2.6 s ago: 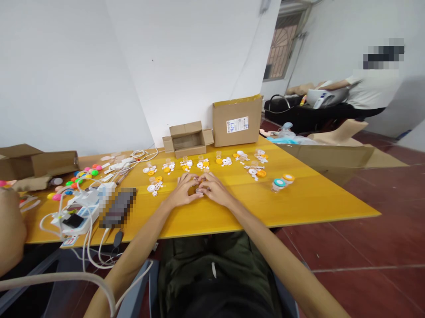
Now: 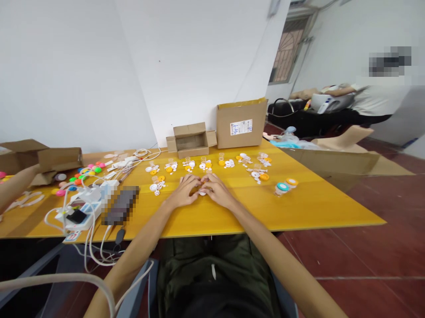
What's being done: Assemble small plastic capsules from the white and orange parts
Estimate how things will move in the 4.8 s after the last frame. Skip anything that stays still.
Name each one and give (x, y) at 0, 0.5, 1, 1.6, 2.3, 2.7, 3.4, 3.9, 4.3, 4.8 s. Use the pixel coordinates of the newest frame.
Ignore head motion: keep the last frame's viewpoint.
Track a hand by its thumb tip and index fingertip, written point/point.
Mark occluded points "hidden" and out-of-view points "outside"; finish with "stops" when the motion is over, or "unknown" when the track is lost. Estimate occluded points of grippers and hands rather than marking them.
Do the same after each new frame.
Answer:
left hand: (199, 193)/(204, 188) (200, 193)/(204, 189) (201, 194)/(204, 189) (199, 194)/(203, 190) (201, 196)/(204, 191) (204, 196)/(204, 193) (203, 196)/(204, 193) (203, 196)/(204, 192) (203, 196)/(204, 192) (207, 198)/(203, 194)

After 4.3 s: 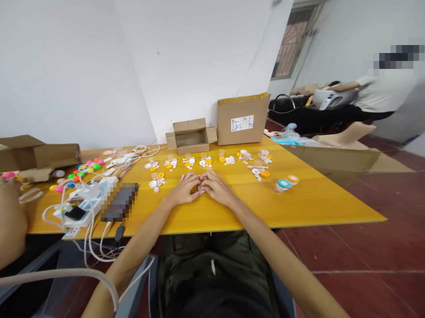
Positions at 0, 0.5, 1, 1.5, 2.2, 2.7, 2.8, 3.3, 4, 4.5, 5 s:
right hand: (199, 187)/(199, 192) (199, 188)/(198, 194) (200, 186)/(197, 192) (199, 187)/(196, 192) (198, 188)/(196, 192) (206, 180)/(201, 183) (207, 181)/(202, 183) (206, 182)/(202, 184) stops

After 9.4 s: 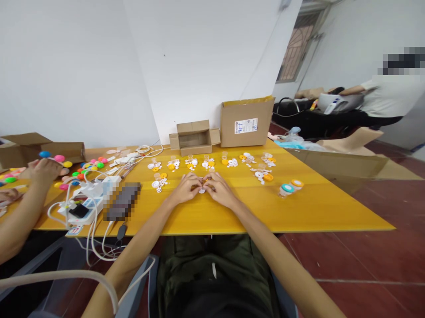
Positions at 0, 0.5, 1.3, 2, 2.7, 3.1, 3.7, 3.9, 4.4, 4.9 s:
right hand: (204, 186)/(201, 192) (210, 180)/(206, 184) (211, 182)/(208, 183) (212, 184)/(210, 185) (214, 187)/(211, 189) (216, 186)/(213, 188) (214, 186)/(212, 189) (214, 186)/(212, 189) (214, 186)/(212, 190) (212, 185)/(209, 189)

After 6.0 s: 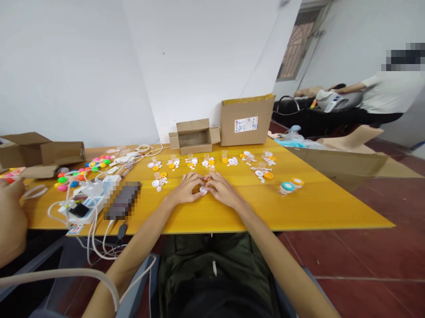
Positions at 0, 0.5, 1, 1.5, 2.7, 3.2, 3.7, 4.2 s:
right hand: (205, 187)/(204, 191) (204, 187)/(203, 192) (205, 188)/(204, 192) (204, 188)/(204, 192) (215, 181)/(209, 183) (211, 182)/(205, 184) (205, 184)/(200, 189) (205, 187)/(199, 191)

